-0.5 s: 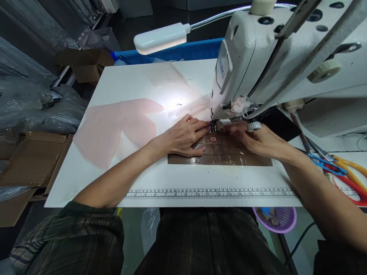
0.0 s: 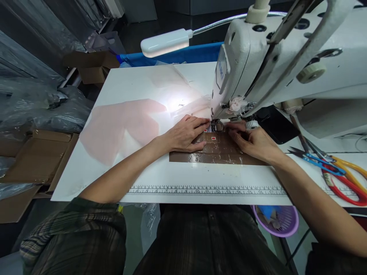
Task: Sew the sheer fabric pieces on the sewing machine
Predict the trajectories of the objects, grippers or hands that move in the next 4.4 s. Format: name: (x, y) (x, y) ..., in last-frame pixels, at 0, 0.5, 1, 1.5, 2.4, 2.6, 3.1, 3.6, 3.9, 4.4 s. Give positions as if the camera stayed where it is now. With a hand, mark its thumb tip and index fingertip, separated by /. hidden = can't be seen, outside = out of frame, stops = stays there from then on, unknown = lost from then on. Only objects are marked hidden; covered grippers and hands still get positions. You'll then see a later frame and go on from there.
sheer pale pink fabric piece: (194, 108) (188, 100) (178, 91) (175, 88) stops
sheer pale pink fabric piece: hidden hidden hidden hidden (127, 130) (124, 131) (191, 168) (207, 147) (204, 146) (191, 150)
left hand: (206, 145)/(212, 128) (196, 86)/(187, 100) (162, 97)/(164, 86) unknown
right hand: (230, 134)/(225, 130) (228, 138)/(222, 132) (228, 139)/(221, 130) (228, 138)/(222, 131) (228, 140)/(225, 133) (229, 139)/(226, 133) (210, 202)/(196, 163) (237, 145)/(232, 143) (228, 139)/(230, 143) (205, 147)/(199, 141)

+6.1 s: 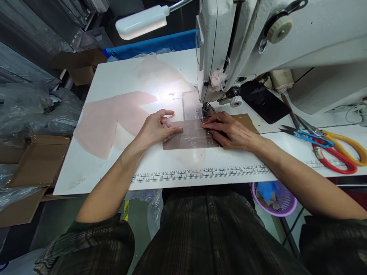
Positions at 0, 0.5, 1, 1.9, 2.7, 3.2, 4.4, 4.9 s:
sheer pale pink fabric piece: (188, 137) (188, 137) (190, 136) (191, 137) (192, 135) (191, 130) (195, 122) (194, 124)
left hand: (183, 130)/(176, 116) (183, 123)/(176, 113) (201, 121)/(201, 117) (198, 122)/(203, 113) (200, 131)/(201, 132) (200, 133)/(201, 125) (199, 137)/(197, 139) (202, 144)/(202, 136)
right hand: (211, 133)/(201, 129) (214, 139)/(202, 138) (213, 137)/(202, 133) (213, 134)/(201, 130) (213, 134)/(202, 128) (213, 134)/(203, 126) (216, 134)/(208, 131) (208, 139)/(207, 142)

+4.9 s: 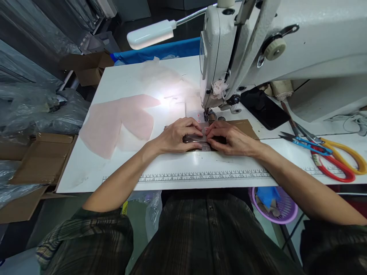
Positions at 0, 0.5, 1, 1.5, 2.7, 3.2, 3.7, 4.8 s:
sheer pale pink fabric piece: (196, 128) (198, 124) (196, 120) (189, 114) (186, 105) (185, 99) (183, 96) (170, 87)
left hand: (202, 147)/(203, 140) (201, 142)/(200, 146) (201, 148)/(200, 149) (200, 147)/(203, 141) (199, 139)/(204, 125) (199, 136)/(203, 121) (199, 124)/(201, 107) (156, 95)/(162, 94)
right hand: (209, 143)/(208, 145) (215, 130)/(205, 125) (216, 134)/(204, 131) (213, 133)/(204, 126) (215, 132)/(204, 126) (222, 114)/(220, 122) (221, 126)/(216, 122) (218, 128)/(214, 118)

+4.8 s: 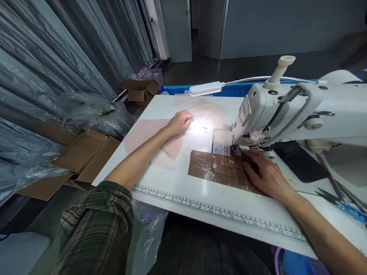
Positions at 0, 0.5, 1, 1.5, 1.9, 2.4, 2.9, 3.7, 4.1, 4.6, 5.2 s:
sheer pale pink fabric piece: (205, 119) (207, 108) stops
left hand: (191, 122)/(196, 121) (198, 101)/(197, 105) unknown

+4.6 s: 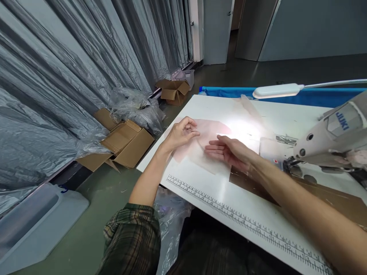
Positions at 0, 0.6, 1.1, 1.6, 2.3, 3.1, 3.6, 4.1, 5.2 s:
sheer pale pink fabric piece: (200, 141) (198, 141) (273, 201) (287, 201) (290, 198) (263, 186) (261, 182) (259, 182) (264, 180)
left hand: (198, 134)/(195, 129) (193, 129)/(190, 124) (182, 123)/(183, 115) (270, 190)/(275, 187) (273, 211)/(276, 191) (259, 175)/(250, 151) (250, 169)/(244, 149) (250, 168)/(244, 150) (281, 168)/(283, 161)
right hand: (215, 138)/(210, 142) (211, 142)/(211, 135) (303, 227)/(286, 224) (320, 240)/(306, 226) (310, 199)/(301, 193) (289, 190)/(275, 178) (298, 190)/(279, 180) (296, 190)/(278, 181) (300, 194)/(282, 183)

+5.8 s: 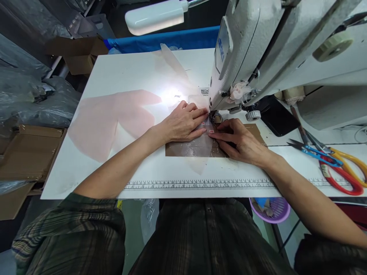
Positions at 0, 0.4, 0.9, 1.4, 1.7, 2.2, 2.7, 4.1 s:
sheer pale pink fabric piece: (196, 142) (197, 141) (198, 141) (199, 136) (198, 133) (201, 131) (201, 129) (199, 127)
left hand: (205, 130)/(208, 118) (206, 130)/(206, 118) (207, 133)/(205, 131) (205, 141)/(207, 129) (205, 135)/(206, 123) (206, 133)/(206, 120) (203, 156)/(206, 153) (206, 152)/(207, 154)
right hand: (218, 143)/(206, 137) (219, 142)/(208, 138) (219, 142)/(208, 139) (219, 140)/(207, 135) (220, 141)/(208, 134) (228, 130)/(217, 123) (222, 137)/(208, 131) (224, 136)/(212, 132)

